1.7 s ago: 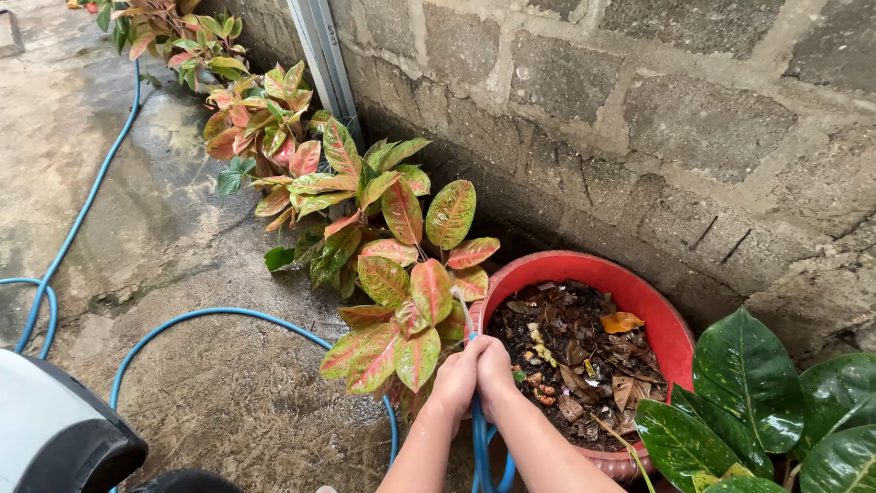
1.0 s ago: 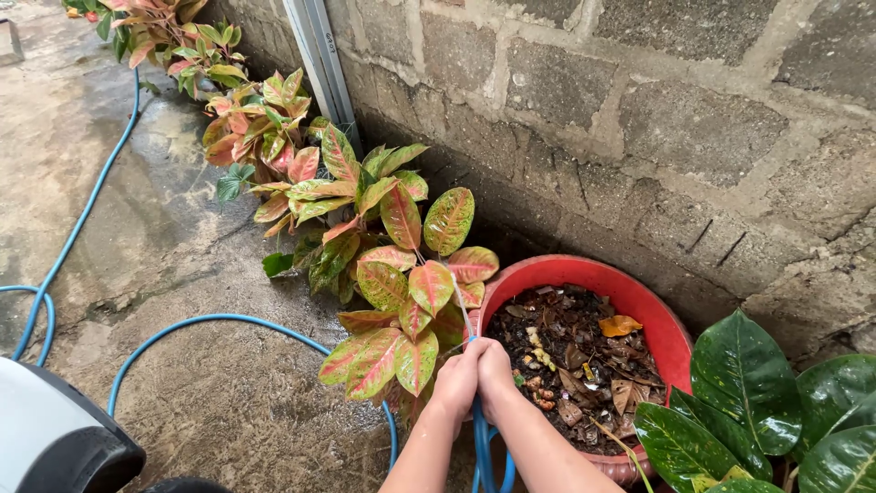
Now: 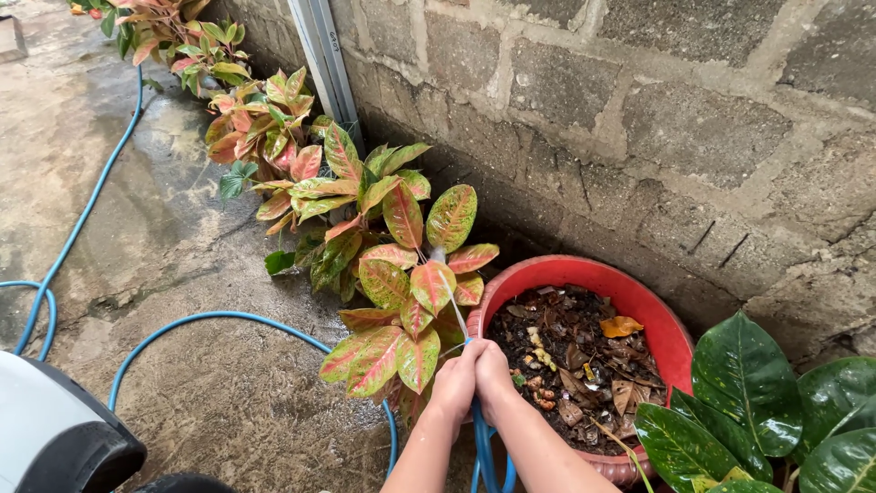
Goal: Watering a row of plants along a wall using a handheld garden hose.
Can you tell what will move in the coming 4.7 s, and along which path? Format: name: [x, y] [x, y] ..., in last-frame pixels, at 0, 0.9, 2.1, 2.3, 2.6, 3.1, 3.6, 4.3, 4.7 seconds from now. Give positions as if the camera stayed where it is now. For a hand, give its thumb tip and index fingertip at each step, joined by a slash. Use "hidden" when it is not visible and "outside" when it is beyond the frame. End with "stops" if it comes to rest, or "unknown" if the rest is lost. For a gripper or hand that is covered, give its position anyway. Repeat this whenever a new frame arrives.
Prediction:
blue garden hose: [478, 418] [484, 422] [485, 421] [485, 420] [486, 419] [485, 420] [495, 428] [499, 443] [492, 446]
left hand: [480, 339]/[487, 361] [486, 345]/[495, 362] [484, 343]/[493, 359] [485, 342]/[494, 357] [488, 343]/[497, 357] [490, 344]/[497, 359] [495, 352]/[505, 382] [503, 371]/[516, 396] [510, 384]/[491, 393]
right hand: [478, 342]/[465, 350] [484, 347]/[476, 343] [483, 347]/[475, 345] [484, 347]/[476, 344] [486, 347]/[478, 345] [486, 348]/[479, 345] [490, 359]/[479, 356] [497, 375]/[485, 375] [492, 370]/[484, 371]

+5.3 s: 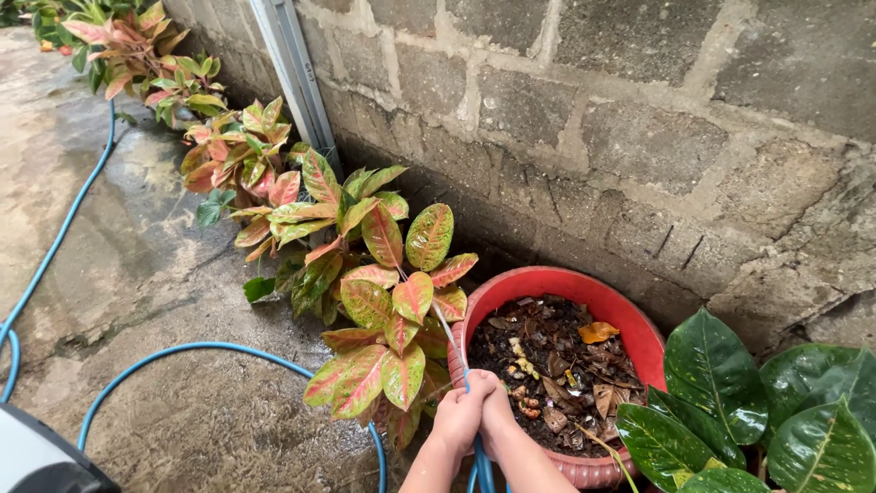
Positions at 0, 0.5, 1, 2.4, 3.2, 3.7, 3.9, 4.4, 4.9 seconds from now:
blue garden hose: [479, 449] [473, 432] [468, 413] stops
left hand: [491, 381]/[475, 394] [477, 357]/[470, 372] [439, 338]/[461, 360] [432, 336]/[461, 360] [430, 338]/[463, 361] stops
right hand: [471, 369]/[466, 372] [463, 349]/[459, 364] [460, 339]/[450, 346] stops

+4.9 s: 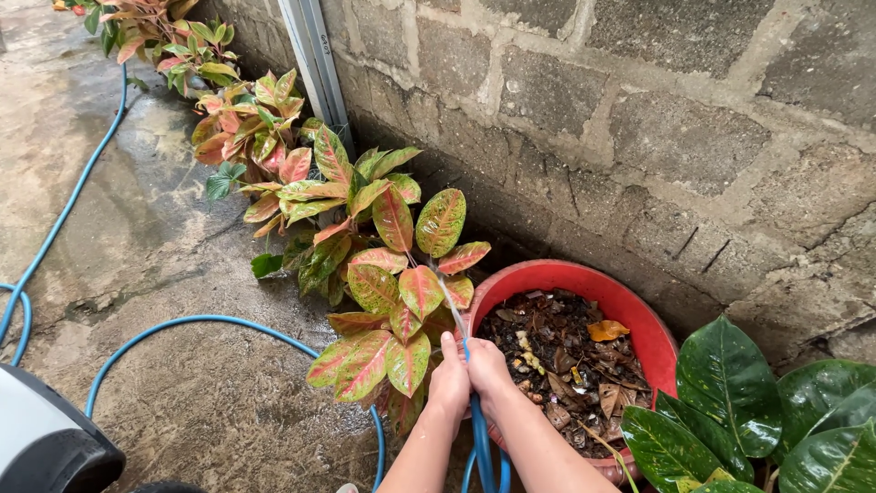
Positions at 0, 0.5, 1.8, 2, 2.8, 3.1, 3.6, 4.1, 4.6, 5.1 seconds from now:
blue garden hose: [476, 408] [475, 409] [476, 409] [476, 409] [475, 409] [475, 409] [460, 402] [408, 384] [376, 387] [378, 396]
left hand: [446, 334]/[477, 361] [445, 335]/[478, 362] [444, 334]/[478, 361] [444, 334]/[477, 362] [444, 335]/[475, 361] [446, 334]/[476, 361] [434, 324]/[465, 354] [398, 310]/[415, 357] [383, 319]/[391, 349] [387, 328]/[379, 365]
right hand: [469, 339]/[459, 344] [469, 339]/[459, 344] [470, 339]/[460, 343] [469, 338]/[459, 345] [467, 340]/[459, 345] [469, 339]/[458, 343] [457, 334]/[446, 341] [410, 320]/[401, 329] [382, 321]/[372, 331] [384, 331]/[373, 344]

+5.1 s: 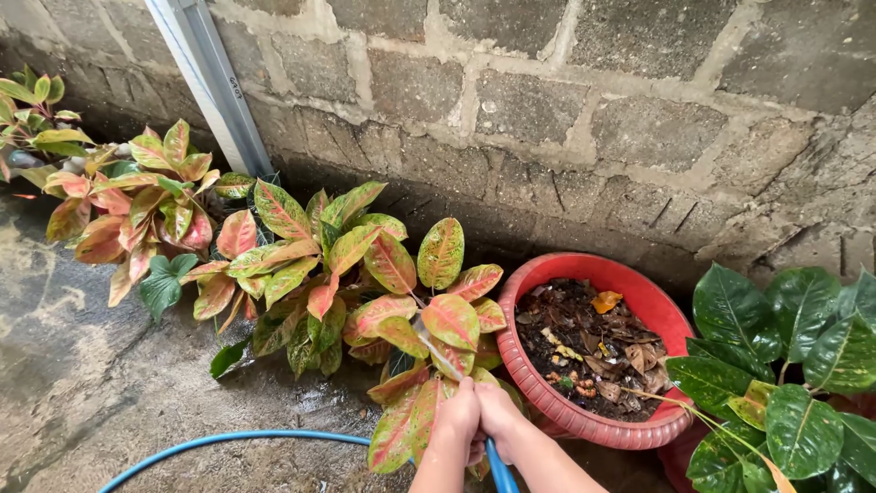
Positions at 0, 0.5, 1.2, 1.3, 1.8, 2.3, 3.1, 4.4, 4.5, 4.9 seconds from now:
blue garden hose: [493, 452] [489, 441] [498, 459] [499, 459] [508, 463] [507, 463] [485, 444] [474, 432] stops
left hand: [468, 377]/[478, 419] [469, 363]/[484, 407] [476, 381]/[489, 419] [477, 381]/[488, 420] [490, 389]/[499, 429] [489, 394]/[501, 429] [487, 368]/[488, 386] [478, 362]/[492, 369] [477, 361]/[491, 373] [483, 364]/[493, 379]
right hand: [472, 383]/[465, 400] [481, 369]/[472, 385] [488, 388]/[487, 414] [491, 390]/[481, 396] [498, 393]/[491, 402] [497, 393]/[493, 405] [483, 374]/[469, 380] [477, 371]/[467, 368] [476, 371]/[464, 369] [474, 358]/[465, 368]

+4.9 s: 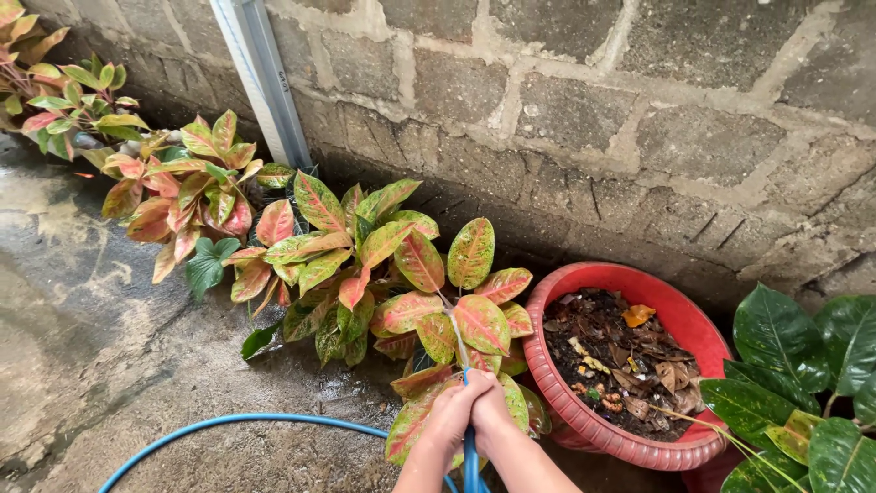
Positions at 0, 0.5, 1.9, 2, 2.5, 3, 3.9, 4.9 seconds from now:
blue garden hose: [471, 441] [459, 434] [459, 434] [460, 434] [465, 438] [471, 447] [505, 447] [527, 441]
left hand: [485, 374]/[495, 389] [466, 365]/[474, 382] [461, 358]/[453, 373] [462, 358]/[451, 372] [479, 371]/[483, 388] [484, 379]/[487, 399] [516, 381]/[516, 403] [534, 372]/[535, 392]
right hand: [475, 368]/[466, 378] [452, 356]/[443, 377] [444, 350]/[441, 366] [446, 350]/[443, 367] [466, 368]/[451, 382] [471, 375]/[457, 394] [496, 372]/[484, 393] [507, 366]/[495, 387]

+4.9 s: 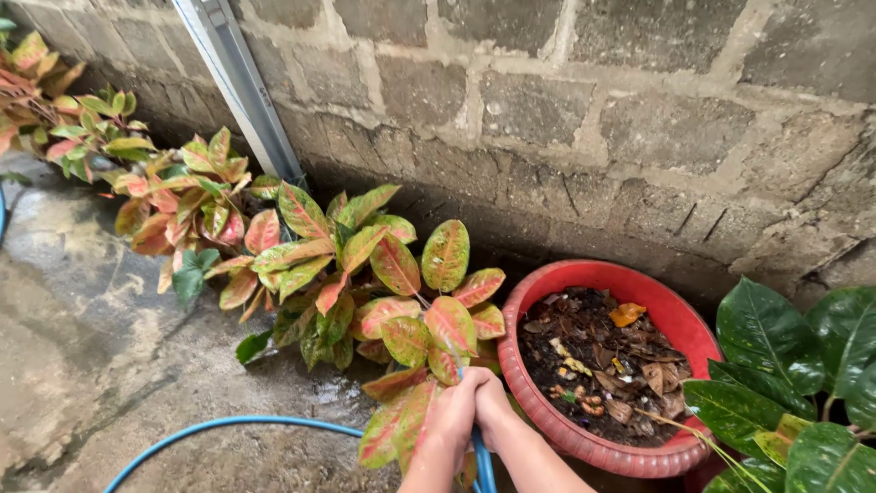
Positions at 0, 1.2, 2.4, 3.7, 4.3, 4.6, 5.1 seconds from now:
blue garden hose: [479, 441] [485, 437] [482, 437] [474, 417] stops
left hand: [482, 371]/[490, 392] [466, 375]/[475, 403] [464, 373]/[471, 399] [445, 349]/[460, 380] [436, 347]/[457, 384] [425, 348]/[457, 382] [423, 359]/[463, 367]
right hand: [467, 366]/[455, 386] [471, 371]/[469, 389] [470, 368]/[468, 388] [465, 350]/[464, 371] stops

